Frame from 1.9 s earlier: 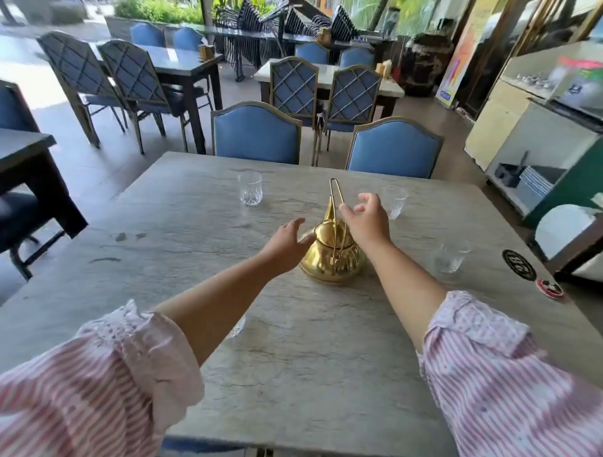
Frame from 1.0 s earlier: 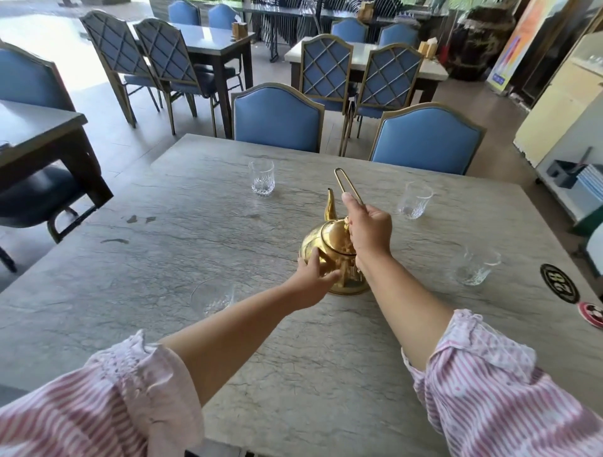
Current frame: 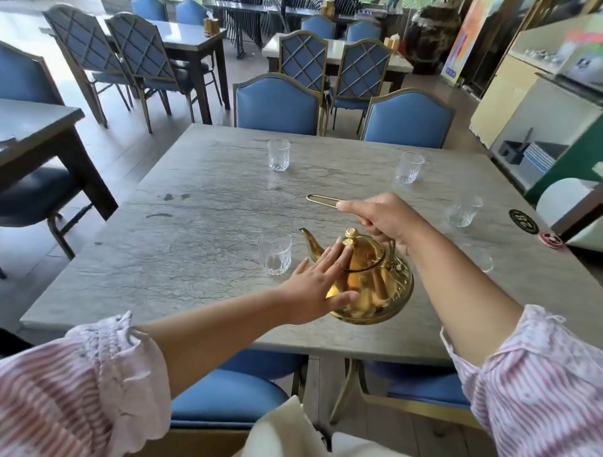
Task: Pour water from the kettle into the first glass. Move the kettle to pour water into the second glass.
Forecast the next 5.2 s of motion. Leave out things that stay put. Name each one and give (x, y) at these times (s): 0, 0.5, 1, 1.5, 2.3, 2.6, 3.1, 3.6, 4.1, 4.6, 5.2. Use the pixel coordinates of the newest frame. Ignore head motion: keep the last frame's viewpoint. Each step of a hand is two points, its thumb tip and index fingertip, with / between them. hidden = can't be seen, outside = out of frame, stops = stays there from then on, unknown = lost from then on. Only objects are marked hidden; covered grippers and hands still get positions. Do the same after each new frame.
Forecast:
golden metal kettle: (367, 280) (354, 277) (350, 273) (351, 274) (354, 276) (353, 275) (351, 274) (352, 273) (354, 284) (428, 306) outside
left hand: (358, 295)/(352, 243) (347, 296)/(332, 242) (342, 293)/(326, 240) (343, 296)/(327, 241) (347, 298)/(327, 242) (347, 296)/(327, 243) (347, 294)/(324, 241) (348, 294)/(326, 241) (353, 301)/(340, 242) (431, 318)/(420, 248) outside
right hand: (335, 202)/(366, 219) (299, 207)/(329, 219) (292, 207)/(319, 217) (290, 209)/(318, 218) (290, 211)/(318, 222) (288, 213)/(316, 223) (284, 214)/(313, 222) (286, 212)/(314, 222) (332, 203)/(363, 222) (448, 201)/(483, 243) outside

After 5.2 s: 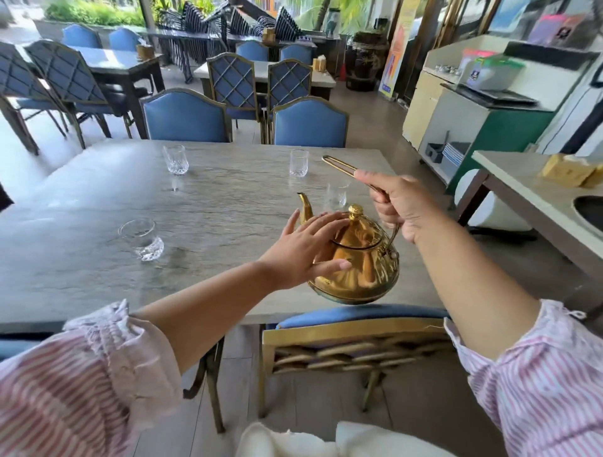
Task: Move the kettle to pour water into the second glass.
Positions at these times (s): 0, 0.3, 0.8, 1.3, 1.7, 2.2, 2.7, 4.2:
golden metal kettle: (355, 259) (407, 253) (428, 240) (419, 228) (412, 227) (401, 224) stops
left hand: (351, 262)/(349, 216) (402, 257)/(395, 217) (432, 249)/(408, 215) (417, 244)/(392, 209) (406, 245)/(382, 209) (396, 242)/(372, 207) stops
right hand: (353, 168)/(385, 198) (403, 173)/(433, 196) (408, 178)/(434, 193) (380, 180)/(403, 190) (363, 184)/(388, 190) (346, 188)/(371, 191) stops

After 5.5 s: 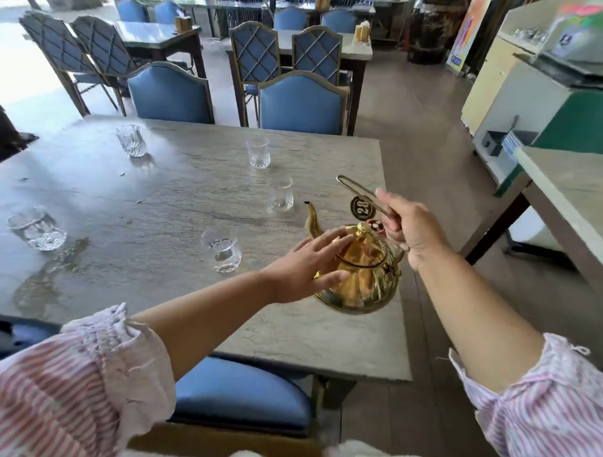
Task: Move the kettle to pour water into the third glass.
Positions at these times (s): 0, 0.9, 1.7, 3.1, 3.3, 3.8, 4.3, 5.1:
golden metal kettle: (357, 269) (440, 224) (383, 144) (338, 133) (338, 132) stops
left hand: (348, 273)/(352, 233) (447, 236)/(418, 200) (392, 151)/(357, 135) (352, 143)/(311, 138) (353, 141)/(312, 137) stops
right hand: (377, 189)/(391, 217) (438, 160)/(462, 180) (359, 100)/(382, 106) (293, 126)/(314, 123) (293, 127)/(313, 122) (296, 127)/(317, 122) stops

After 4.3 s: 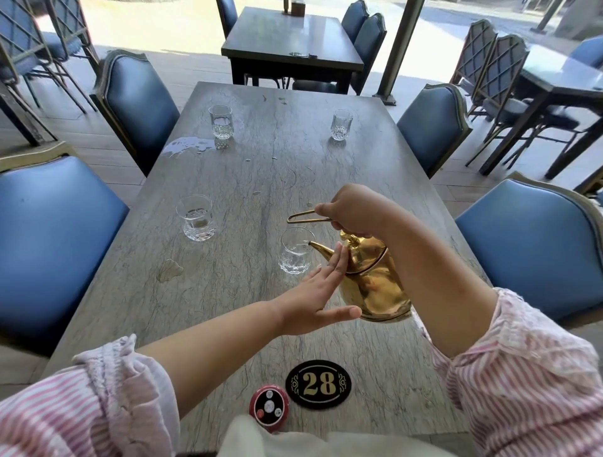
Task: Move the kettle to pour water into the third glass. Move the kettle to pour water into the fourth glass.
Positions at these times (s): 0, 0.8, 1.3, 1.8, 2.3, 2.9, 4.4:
golden metal kettle: (372, 278) (371, 279) (374, 286) (376, 297) (456, 309) (523, 292) (545, 212)
left hand: (365, 310)/(348, 244) (363, 311)/(347, 244) (362, 313)/(351, 249) (374, 320)/(371, 258) (453, 330)/(442, 267) (523, 312)/(496, 257) (570, 200)/(510, 180)
right hand: (316, 206)/(338, 228) (316, 207)/(336, 224) (325, 207)/(346, 233) (386, 220)/(400, 247) (475, 231)/(499, 263) (527, 223)/(553, 250) (543, 147)/(566, 158)

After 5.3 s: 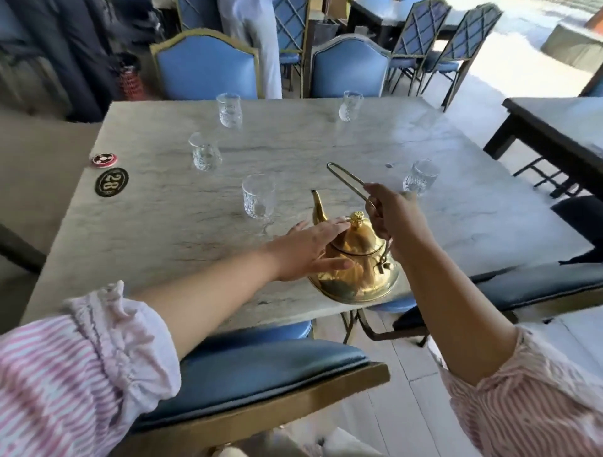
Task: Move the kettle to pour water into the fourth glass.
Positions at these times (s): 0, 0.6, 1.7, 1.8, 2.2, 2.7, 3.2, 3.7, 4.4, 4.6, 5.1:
golden metal kettle: (354, 261) (346, 219) (335, 191) (336, 190) (333, 189) (333, 187) (333, 186) (333, 186) (339, 182) (343, 186) (366, 209)
left hand: (352, 265)/(351, 221) (344, 227)/(325, 188) (340, 182)/(305, 166) (340, 181)/(305, 165) (337, 180)/(301, 164) (337, 178)/(302, 163) (337, 176)/(302, 163) (335, 175)/(302, 162) (345, 174)/(307, 158) (352, 182)/(310, 162) (373, 208)/(342, 175)
right hand: (364, 185)/(377, 206) (312, 152)/(316, 143) (274, 141)/(274, 141) (274, 139)/(274, 139) (268, 141)/(268, 140) (266, 143)/(268, 143) (267, 141)/(268, 141) (267, 141)/(271, 142) (275, 138)/(274, 137) (285, 138)/(283, 135) (337, 142)/(352, 151)

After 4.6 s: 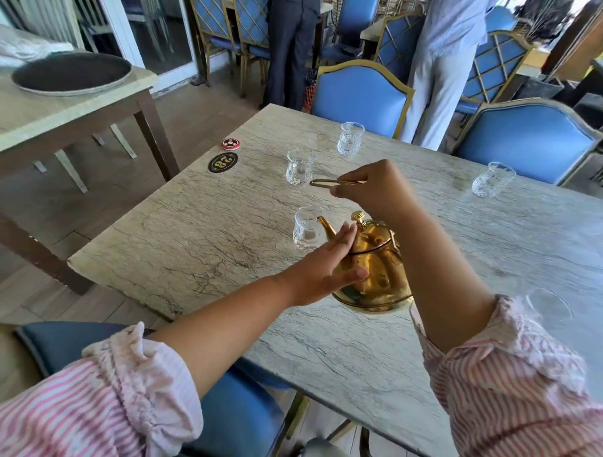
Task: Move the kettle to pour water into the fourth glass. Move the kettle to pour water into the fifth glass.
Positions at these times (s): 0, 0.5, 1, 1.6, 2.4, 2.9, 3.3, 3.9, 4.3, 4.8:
golden metal kettle: (370, 268) (371, 310) (425, 419) outside outside outside outside outside outside outside
left hand: (370, 269)/(356, 223) (373, 315)/(375, 255) (433, 394)/(452, 339) outside outside outside outside outside outside outside
right hand: (330, 187)/(335, 183) (373, 217)/(385, 235) (485, 310)/(527, 383) outside outside outside outside outside outside outside

